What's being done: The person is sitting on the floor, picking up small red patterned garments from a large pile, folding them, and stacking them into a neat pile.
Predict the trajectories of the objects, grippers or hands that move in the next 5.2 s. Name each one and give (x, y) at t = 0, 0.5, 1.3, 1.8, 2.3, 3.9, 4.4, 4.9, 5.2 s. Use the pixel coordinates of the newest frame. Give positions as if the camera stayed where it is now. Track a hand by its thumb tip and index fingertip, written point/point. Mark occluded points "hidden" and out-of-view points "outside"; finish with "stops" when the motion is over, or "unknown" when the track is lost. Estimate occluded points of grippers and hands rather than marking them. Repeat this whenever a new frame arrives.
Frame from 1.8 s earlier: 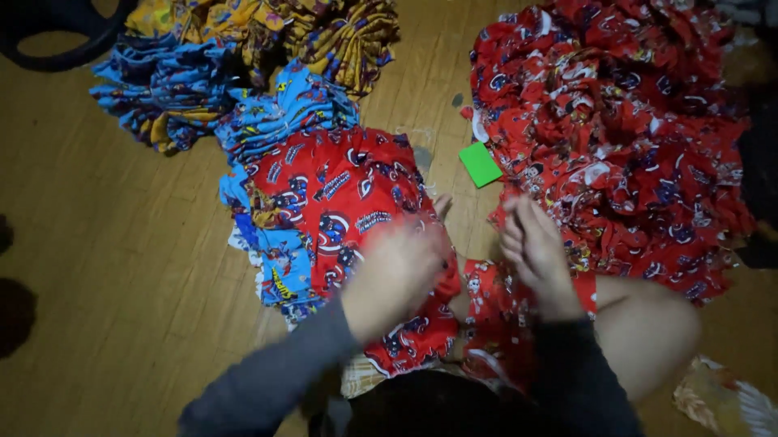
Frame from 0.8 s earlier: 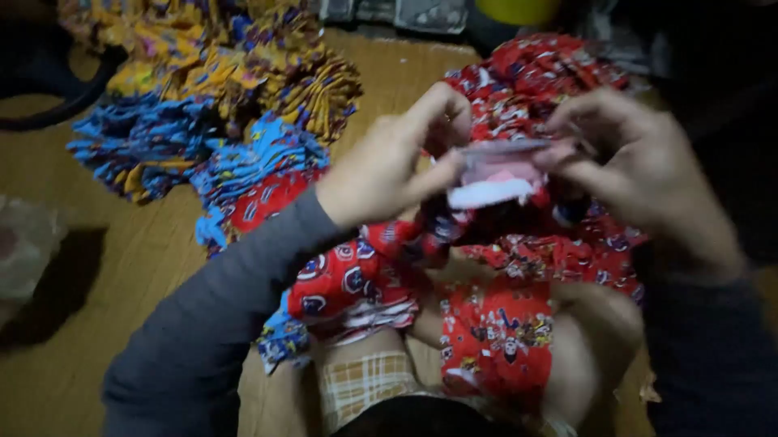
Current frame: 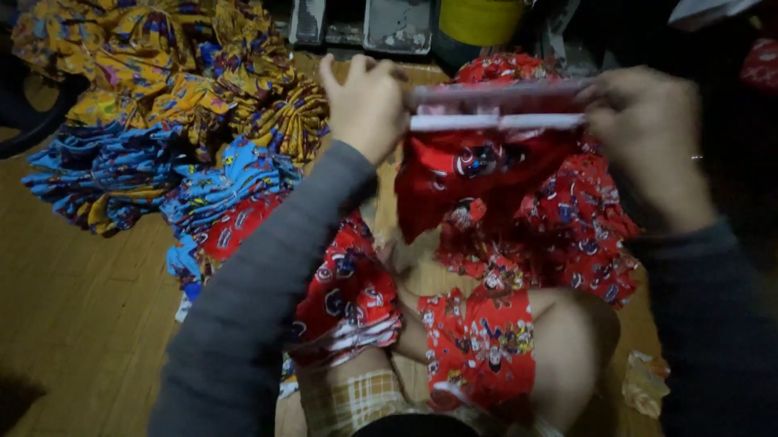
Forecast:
red superhero-print shorts: (480, 158) (467, 167) (299, 227) (296, 257) (311, 252) stops
red superhero-print shorts: hidden hidden hidden hidden hidden hidden (535, 190) (429, 204) (447, 208)
small metal scissors: (693, 160) hidden hidden (445, 271) hidden hidden hidden hidden (532, 167)
left hand: (399, 117)/(400, 112) (394, 127)/(410, 125) (240, 312)/(233, 275) (324, 277)/(326, 263) (334, 277)/(359, 263) (534, 379)/(533, 365) (359, 175)/(380, 180) (440, 198)/(419, 173) (410, 163)/(391, 141)
right hand: (592, 128)/(586, 114) (556, 142)/(566, 140) (405, 261)/(392, 259) (428, 285)/(429, 271) (588, 183)/(591, 179) unknown

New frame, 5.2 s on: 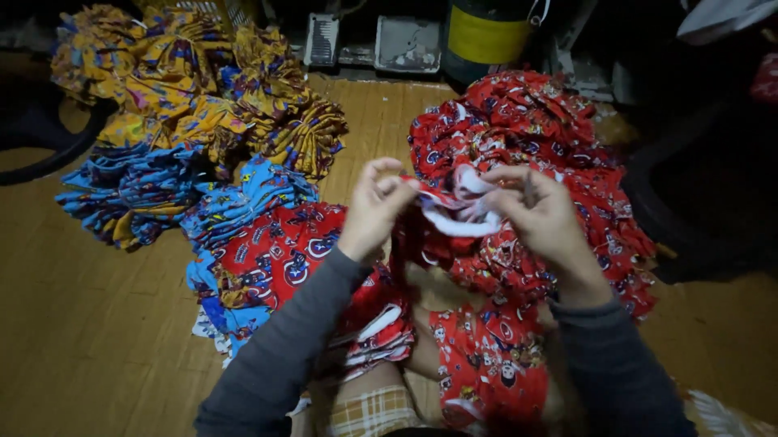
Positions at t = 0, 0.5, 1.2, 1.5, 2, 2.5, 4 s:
red superhero-print shorts: (450, 225) (486, 243) (467, 191) (376, 108) (320, 309) (333, 280) (326, 259)
left hand: (417, 185)/(399, 165) (480, 245)/(476, 218) (412, 217)/(405, 175) (320, 67)/(323, 60) (311, 382)/(300, 372) (392, 320)/(387, 312) (401, 247)/(406, 221)
right hand: (489, 201)/(486, 175) (542, 183)/(521, 171) (525, 185)/(544, 167) (457, 83)/(456, 70) (392, 355)/(387, 342) (529, 259)/(528, 252) (503, 219)/(493, 214)

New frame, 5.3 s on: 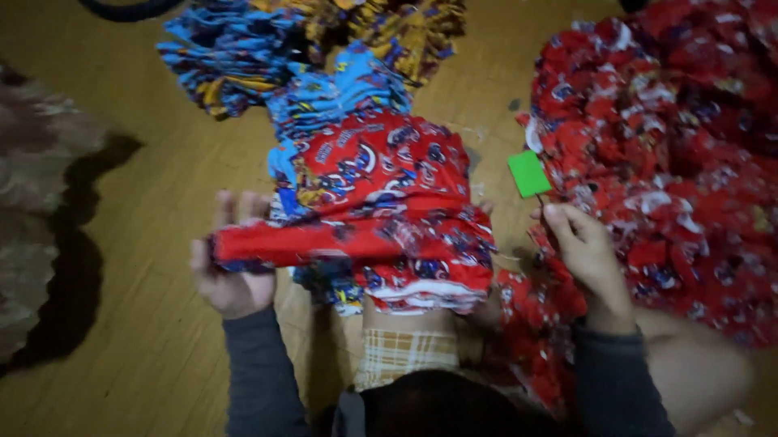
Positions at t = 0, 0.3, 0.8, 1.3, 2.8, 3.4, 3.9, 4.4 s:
red superhero-print shorts: (365, 243) (398, 238) (431, 239) (432, 239) (686, 195) (706, 168) (658, 35) (416, 208)
small metal scissors: (542, 212) (512, 255) (505, 253) (499, 250) hidden hidden hidden hidden
left hand: (202, 238)/(231, 191) (316, 195)/(323, 197) (483, 214)/(471, 209) (481, 215)/(468, 212) (580, 153)/(614, 106) (757, 95)/(710, 72) outside (375, 294)/(377, 277)
right hand: (550, 210)/(536, 218) (531, 239)/(511, 247) (513, 281)/(506, 292) (518, 241)/(503, 254) outside outside outside (497, 280)/(485, 272)

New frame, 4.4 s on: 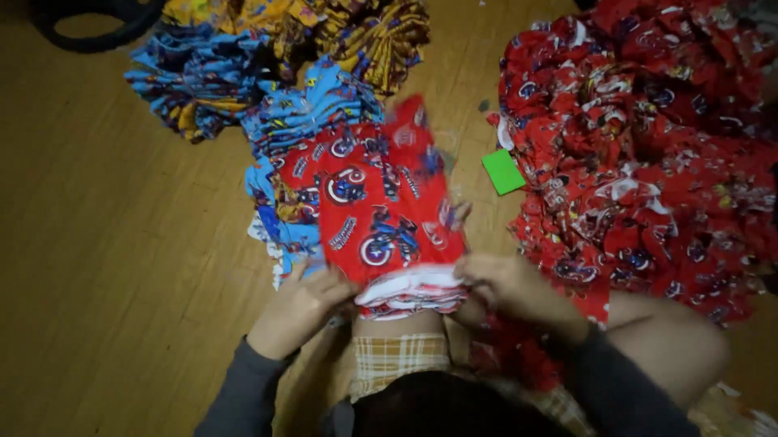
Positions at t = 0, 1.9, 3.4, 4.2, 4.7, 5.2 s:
red superhero-print shorts: hidden outside (380, 264) (390, 258) (390, 251) (491, 89)
small metal scissors: hidden outside hidden hidden hidden (690, 31)
left hand: (350, 301)/(351, 283) (443, 292)/(445, 227) (294, 253)/(281, 226) (359, 258)/(347, 247) (428, 325)/(425, 317) outside
right hand: (470, 276)/(457, 269) outside (484, 279)/(486, 257) (495, 307)/(489, 302) (459, 341)/(449, 318) (667, 68)/(649, 37)

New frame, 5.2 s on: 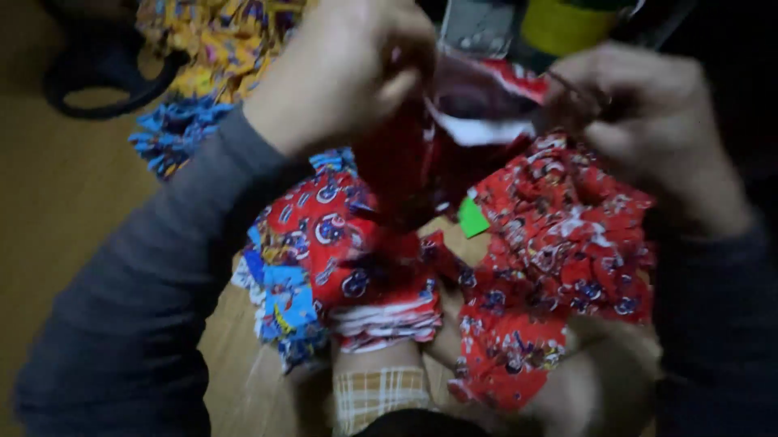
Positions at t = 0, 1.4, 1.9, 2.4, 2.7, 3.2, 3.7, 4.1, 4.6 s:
red superhero-print shorts: (444, 140) (551, 144) (485, 96) (360, 242) (359, 245) (356, 237) stops
small metal scissors: (581, 95) hidden hidden hidden (448, 283) hidden hidden hidden (565, 339)
left hand: (406, 70)/(419, 71) (488, 68)/(506, 72) (409, 41)/(414, 33) (323, 300)/(322, 276) (337, 318)/(333, 292) (379, 335)/(375, 334) (379, 331)/(373, 336) (378, 339)/(374, 341) (423, 357)/(429, 352)
right hand: (571, 121)/(552, 99) (711, 122)/(717, 94) (599, 35)/(589, 25) (426, 292)/(416, 285) (438, 304)/(439, 287) (457, 312)/(458, 306) (400, 336)/(406, 326) (403, 341)/(405, 333) (495, 337)/(506, 340)

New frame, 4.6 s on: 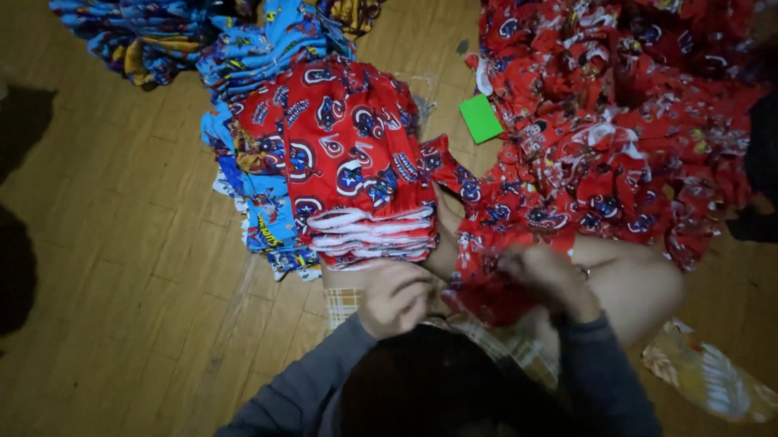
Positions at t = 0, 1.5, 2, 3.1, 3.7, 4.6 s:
red superhero-print shorts: hidden (549, 176) (358, 163) (450, 173) (615, 180) (603, 122)
small metal scissors: (581, 272) hidden hidden hidden hidden outside
left hand: (428, 293)/(434, 288) (366, 165)/(365, 146) (287, 171)/(276, 141) (420, 161)/(425, 155) (557, 34)/(537, 106) (502, 57)/(502, 44)

